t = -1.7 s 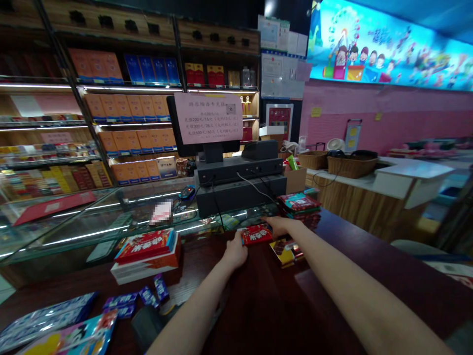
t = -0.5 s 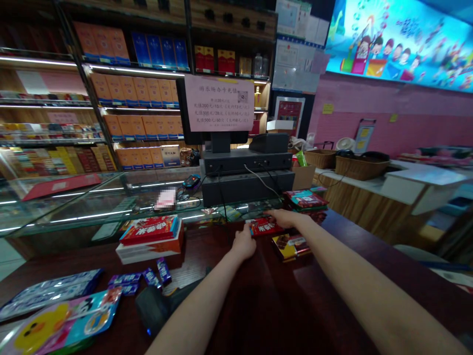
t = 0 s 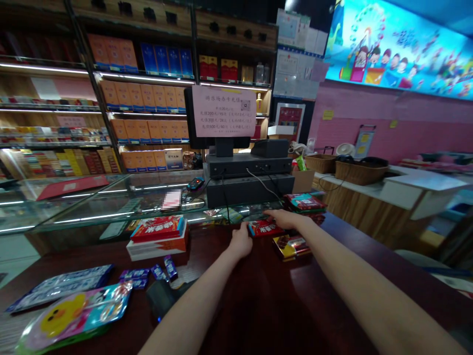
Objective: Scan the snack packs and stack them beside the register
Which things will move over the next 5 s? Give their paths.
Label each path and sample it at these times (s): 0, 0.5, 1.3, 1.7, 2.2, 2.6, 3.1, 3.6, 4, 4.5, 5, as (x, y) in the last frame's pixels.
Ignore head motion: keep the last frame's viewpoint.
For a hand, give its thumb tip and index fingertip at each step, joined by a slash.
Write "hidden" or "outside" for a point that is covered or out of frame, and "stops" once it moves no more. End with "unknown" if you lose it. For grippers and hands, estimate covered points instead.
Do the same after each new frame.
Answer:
red snack pack with blue ends: (158, 228) (158, 228) (158, 228) (158, 228) (155, 230) (157, 231) (173, 237) (182, 242) (177, 247) (176, 243) (179, 240)
left hand: (247, 240)/(248, 224) (224, 238)/(228, 220) (145, 244)/(157, 223) (138, 243)/(139, 224) (142, 245)/(139, 224) (140, 246)/(140, 225) (149, 252)/(150, 230) (153, 260)/(158, 245) (144, 258)/(152, 248) (144, 254)/(147, 241) (157, 258)/(140, 231)
right hand: (278, 223)/(261, 213) (259, 227)/(245, 216) (214, 234)/(196, 224) (186, 239)/(177, 218) (172, 238)/(171, 211) (177, 238)/(176, 210) (193, 248)/(198, 217) (202, 255)/(205, 225) (198, 254)/(199, 233) (203, 244)/(200, 239) (205, 239)/(205, 238)

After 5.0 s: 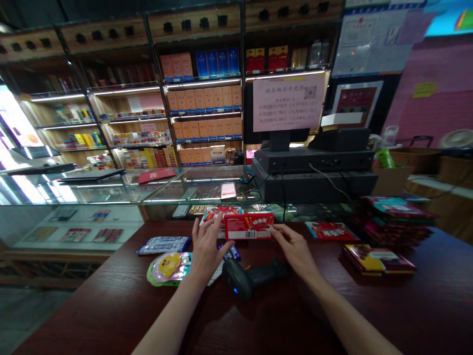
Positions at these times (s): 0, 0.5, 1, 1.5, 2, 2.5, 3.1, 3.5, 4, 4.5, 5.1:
red snack pack with blue ends: (248, 226) (243, 229) (235, 225) (221, 219) (213, 218) (212, 216) (211, 217) (212, 216) (213, 218) (216, 217) (228, 220)
black handheld barcode scanner: (251, 277) (251, 277) (251, 277) (251, 277) (247, 277) (254, 264) (259, 257) (260, 257) (253, 273) stops
left hand: (230, 238)/(220, 212) (227, 240)/(223, 215) (221, 237)/(217, 214) (209, 232)/(202, 211) (202, 231)/(195, 209) (200, 231)/(193, 209) (200, 231)/(192, 209) (200, 231)/(193, 210) (202, 230)/(194, 209) (204, 231)/(196, 210) (212, 232)/(208, 212)
right hand: (272, 229)/(269, 229) (267, 233)/(264, 232) (268, 235)/(267, 231) (265, 297)/(247, 256) (261, 286)/(245, 267) (266, 277)/(254, 256) (271, 271)/(260, 250) (270, 272)/(259, 251) (269, 285)/(254, 262) (269, 289)/(254, 263) (265, 240)/(262, 220)

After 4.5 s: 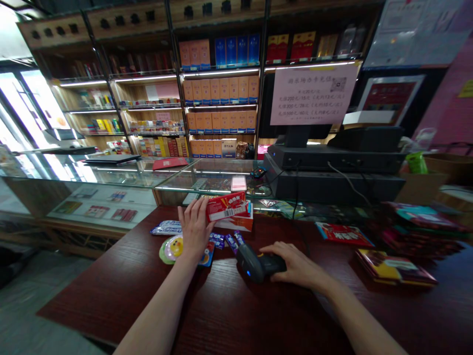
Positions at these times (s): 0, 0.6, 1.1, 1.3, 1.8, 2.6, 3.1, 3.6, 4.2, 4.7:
red snack pack with blue ends: (228, 206) (239, 211) (250, 218) (250, 218) (251, 215) (254, 217) (257, 219) (257, 224) (263, 226) (300, 221)
left hand: (213, 219)/(207, 198) (222, 221)/(220, 201) (232, 224)/(233, 205) (230, 224)/(232, 206) (231, 224)/(231, 203) (232, 221)/(230, 215) (236, 228)/(232, 214) (233, 232)/(234, 213) (233, 231)/(249, 211) (273, 229)/(283, 215)
right hand: (274, 281)/(260, 254) (274, 234)/(272, 215) (274, 232)/(273, 211) (274, 232)/(272, 212) (274, 231)/(273, 211) (279, 225)/(278, 223) (279, 234)/(282, 209) (281, 242)/(279, 212) (291, 240)/(281, 218) (329, 234)/(322, 220)

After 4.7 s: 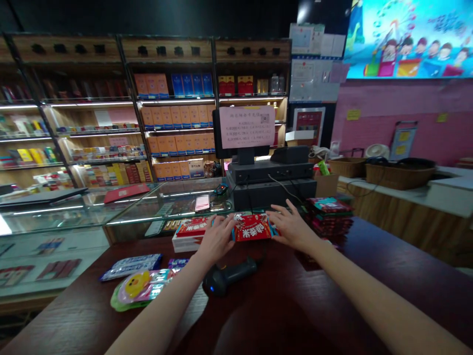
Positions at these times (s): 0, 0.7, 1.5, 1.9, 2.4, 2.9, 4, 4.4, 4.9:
red snack pack with blue ends: (252, 228) (281, 224) (287, 226) (289, 226) (291, 227) (289, 227) (282, 228) stops
left hand: (231, 240)/(238, 226) (263, 235)/(264, 221) (271, 237)/(269, 224) (275, 237)/(273, 220) (279, 237)/(276, 217) (279, 237)/(276, 217) (254, 235)/(260, 220) (215, 232)/(221, 219) (183, 230)/(185, 218)
right hand: (274, 233)/(267, 222) (293, 229)/(290, 219) (299, 228)/(288, 221) (299, 230)/(287, 221) (300, 230)/(289, 222) (302, 229)/(289, 223) (279, 230)/(266, 224) (257, 235)/(245, 226) (230, 238)/(221, 227)

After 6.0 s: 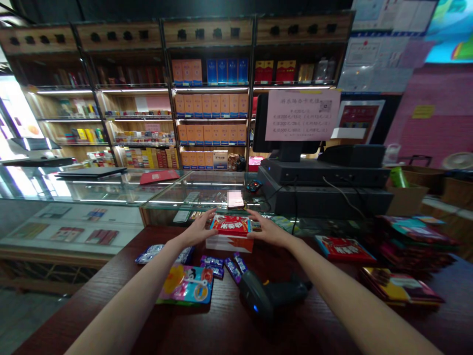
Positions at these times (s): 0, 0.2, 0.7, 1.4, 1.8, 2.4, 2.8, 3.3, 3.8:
red snack pack with blue ends: (231, 226) (230, 225) (238, 226) (263, 239) (263, 244) (263, 237) (265, 239) (269, 244) (257, 234)
left hand: (216, 232)/(216, 210) (216, 233)/(216, 210) (226, 238)/(223, 208) (245, 252)/(241, 221) (246, 254)/(238, 226) (242, 250)/(237, 224) (242, 247)/(242, 225) (246, 251)/(250, 229) (238, 247)/(236, 225)
right hand: (247, 236)/(246, 210) (248, 237)/(247, 210) (263, 243)/(262, 211) (289, 258)/(290, 224) (290, 264)/(292, 224) (293, 242)/(289, 234) (295, 239)/(288, 240) (297, 238)/(291, 244) (295, 242)/(287, 235)

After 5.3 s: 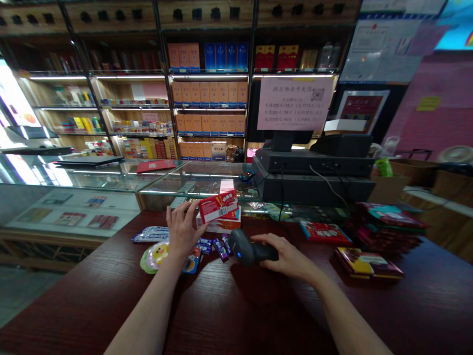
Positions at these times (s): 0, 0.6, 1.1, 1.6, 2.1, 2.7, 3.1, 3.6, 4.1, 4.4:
red snack pack with blue ends: (219, 206) (220, 206) (219, 207) (220, 206) (224, 208) (240, 216) (245, 220) (246, 218) (251, 212) (253, 217)
black handheld barcode scanner: (251, 249) (255, 246) (254, 246) (249, 262) (245, 267) (249, 267) stops
left hand: (205, 220)/(198, 201) (205, 220)/(199, 202) (203, 220)/(199, 202) (206, 220)/(199, 202) (209, 221)/(202, 202) (221, 227)/(219, 208) (225, 228)/(226, 211) (223, 226)/(225, 207) (229, 230)/(228, 212) (232, 228)/(231, 222)
right hand: (264, 264)/(252, 243) (267, 260)/(256, 240) (266, 261)/(256, 242) (264, 278)/(249, 244) (259, 287)/(245, 248) (269, 226)/(267, 210) (269, 226)/(267, 211) (267, 227)/(266, 211) (274, 223)/(273, 212) (276, 222)/(277, 219)

